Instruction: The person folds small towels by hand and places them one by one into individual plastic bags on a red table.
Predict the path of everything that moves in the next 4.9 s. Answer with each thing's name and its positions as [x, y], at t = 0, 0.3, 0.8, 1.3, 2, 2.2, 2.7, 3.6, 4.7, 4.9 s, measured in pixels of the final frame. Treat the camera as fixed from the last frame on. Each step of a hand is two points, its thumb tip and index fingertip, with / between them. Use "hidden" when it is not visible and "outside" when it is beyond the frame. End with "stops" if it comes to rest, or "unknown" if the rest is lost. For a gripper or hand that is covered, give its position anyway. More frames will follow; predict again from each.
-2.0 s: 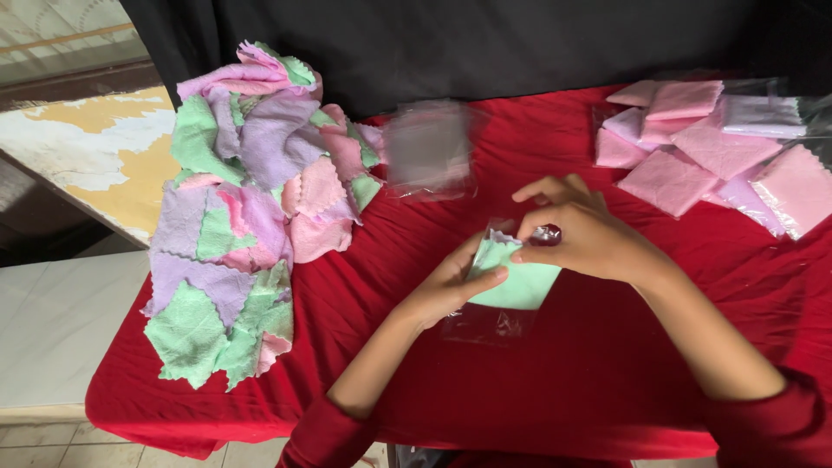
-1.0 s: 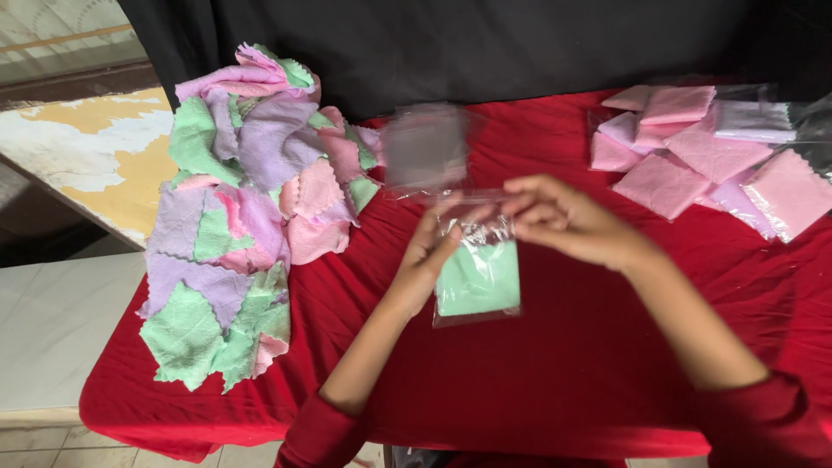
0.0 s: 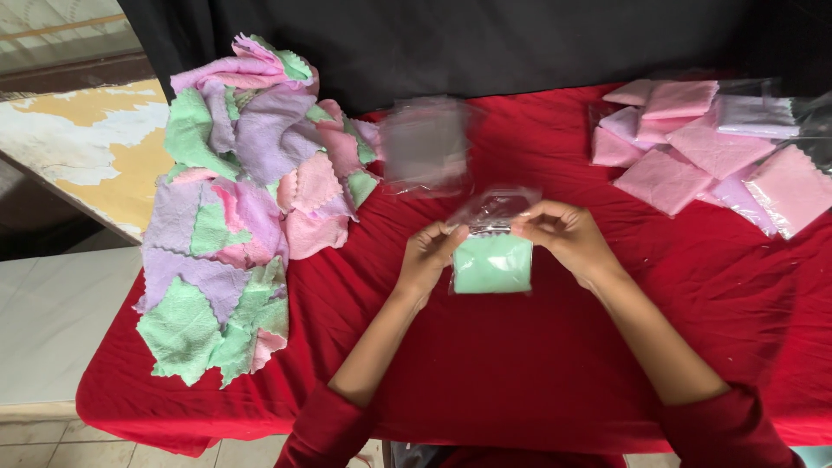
folded mint green towel: [493, 264] [492, 276] [485, 282] [500, 274] [625, 91] [638, 97] [622, 97] stops
clear plastic bag: [493, 244] [494, 254] [485, 265] [497, 259] [648, 77] [653, 83] [634, 89] stops
pink and green two-sided towel: [260, 342] [260, 342] [260, 342] [260, 342] [260, 342] [260, 342] [249, 344] [433, 294] [486, 270] [495, 257]
crumpled mint green towel: [256, 304] [256, 304] [256, 304] [256, 304] [256, 304] [256, 304] [240, 325] [367, 270] [265, 296] [265, 296]
left hand: [463, 231]/[458, 240] [451, 222]/[457, 230] [511, 294]/[483, 241] [495, 270]/[477, 234] [462, 250]/[455, 224] [466, 251]/[452, 224] [282, 265]/[249, 262] [461, 239]/[447, 232] [474, 270]/[442, 203] [447, 247]/[455, 230]
right hand: [512, 227]/[515, 219] [521, 213]/[521, 209] [484, 269]/[488, 234] [511, 242]/[510, 217] [656, 91]/[709, 77] [665, 147]/[700, 117] [533, 231]/[529, 222] [457, 277]/[461, 228] [463, 232]/[457, 208] [515, 232]/[498, 208]

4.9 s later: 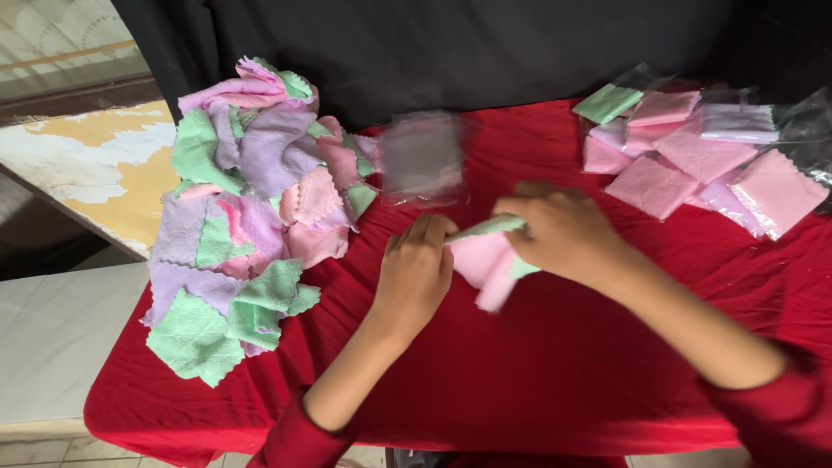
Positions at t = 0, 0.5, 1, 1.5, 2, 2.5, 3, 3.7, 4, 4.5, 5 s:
pink and green two-sided towel: [489, 257] [493, 279] [488, 248] [496, 283] [487, 283] [499, 284] [512, 277] [515, 281] [520, 283] [492, 274] [483, 276]
left hand: [443, 250]/[451, 233] [413, 230]/[415, 229] [416, 281]/[415, 284] [492, 281]/[470, 247] [451, 274]/[426, 242] [406, 301]/[393, 298] [514, 297]/[493, 293] [499, 295]/[479, 245] [511, 320]/[503, 256] [454, 233]/[457, 235] [455, 263]/[452, 253]
right hand: [508, 233]/[491, 211] [600, 213]/[599, 213] [593, 258]/[567, 255] [476, 289]/[473, 251] [516, 272]/[529, 237] [558, 246]/[573, 207] [504, 256]/[489, 263] [525, 289]/[514, 266] [581, 316]/[612, 311] [514, 287]/[507, 274] [455, 322]/[457, 319]

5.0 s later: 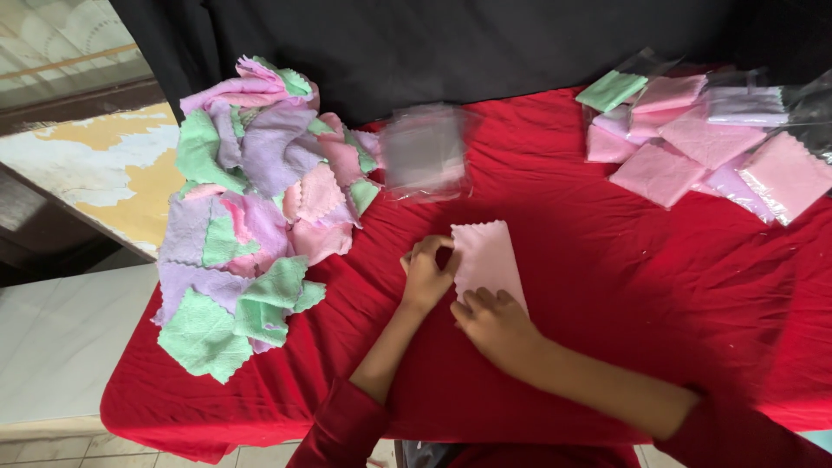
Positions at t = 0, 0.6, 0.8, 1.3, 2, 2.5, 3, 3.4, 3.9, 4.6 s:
pink and green two-sided towel: [487, 269] [489, 278] [489, 278] [490, 278] [485, 268] [484, 256] [474, 259] [481, 264] [475, 256] [480, 256]
left hand: [459, 257]/[455, 247] [471, 270]/[465, 235] [471, 267]/[465, 235] [478, 289]/[479, 275] [471, 296]/[468, 298] [466, 247]/[458, 247] [461, 245]/[447, 240] [504, 271]/[478, 230] [470, 241]/[442, 211] [446, 212]/[442, 207]
right hand: [460, 315]/[462, 313] [465, 273]/[479, 236] [470, 288]/[487, 239] [505, 337]/[515, 272] [511, 304]/[503, 288] [493, 240]/[496, 241] [476, 272]/[473, 236] [476, 272]/[474, 234] [492, 257]/[495, 221] [520, 213]/[509, 208]

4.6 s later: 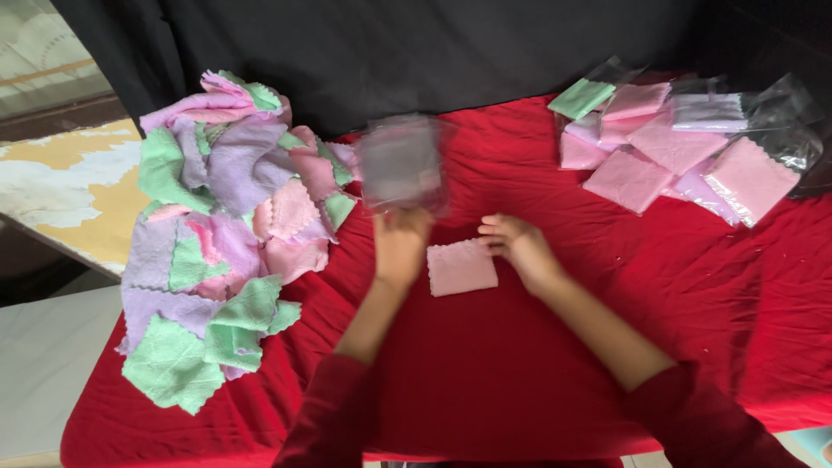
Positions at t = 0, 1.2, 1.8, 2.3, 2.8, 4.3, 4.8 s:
pink and green two-sided towel: [462, 266] [464, 267] [481, 246] [471, 208] [471, 205] [469, 221] [483, 242]
clear plastic bag: [406, 175] [446, 271] [470, 297] [468, 291] [467, 285] [461, 289] [459, 305]
left hand: [425, 223]/[421, 218] [435, 242]/[452, 246] [463, 274]/[477, 281] [462, 267]/[476, 273] [463, 268]/[473, 267] [441, 261]/[448, 254] [452, 262]/[469, 253]
right hand: [499, 222]/[489, 217] [469, 244]/[463, 234] [479, 239]/[480, 218] [477, 211]/[493, 165] [478, 204]/[499, 167] [477, 224]/[490, 186] [482, 247]/[482, 188]

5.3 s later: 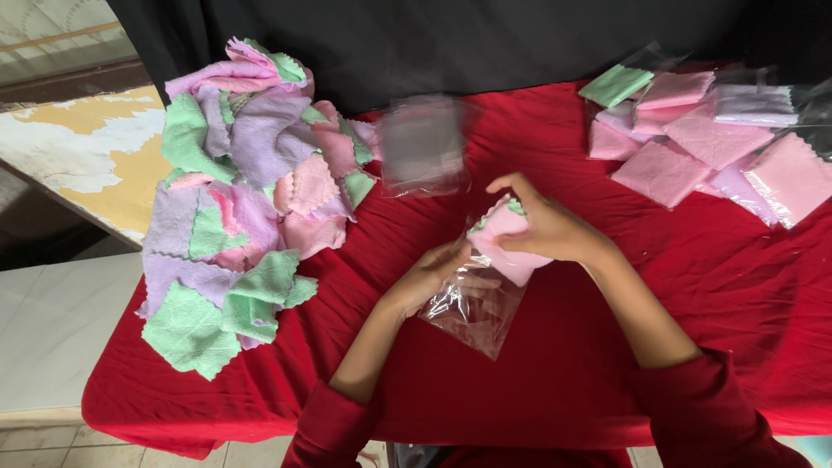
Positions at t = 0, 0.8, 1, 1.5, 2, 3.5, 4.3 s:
pink and green two-sided towel: [508, 242] [502, 251] [501, 258] [486, 256] [483, 281] [483, 269] [477, 262]
clear plastic bag: [477, 295] [478, 299] [479, 298] [475, 281] [479, 275] [481, 251] [474, 245]
left hand: [478, 242]/[492, 236] [480, 269]/[489, 250] [478, 263]/[485, 245] [477, 252]/[481, 233] [478, 246]/[481, 224] [454, 226]/[459, 236] [502, 273]/[465, 234]
right hand: [496, 242]/[488, 187] [492, 247]/[483, 200] [478, 256]/[467, 211] [486, 237]/[481, 217] [485, 260]/[487, 254] [508, 226]/[506, 218] [471, 260]/[482, 226]

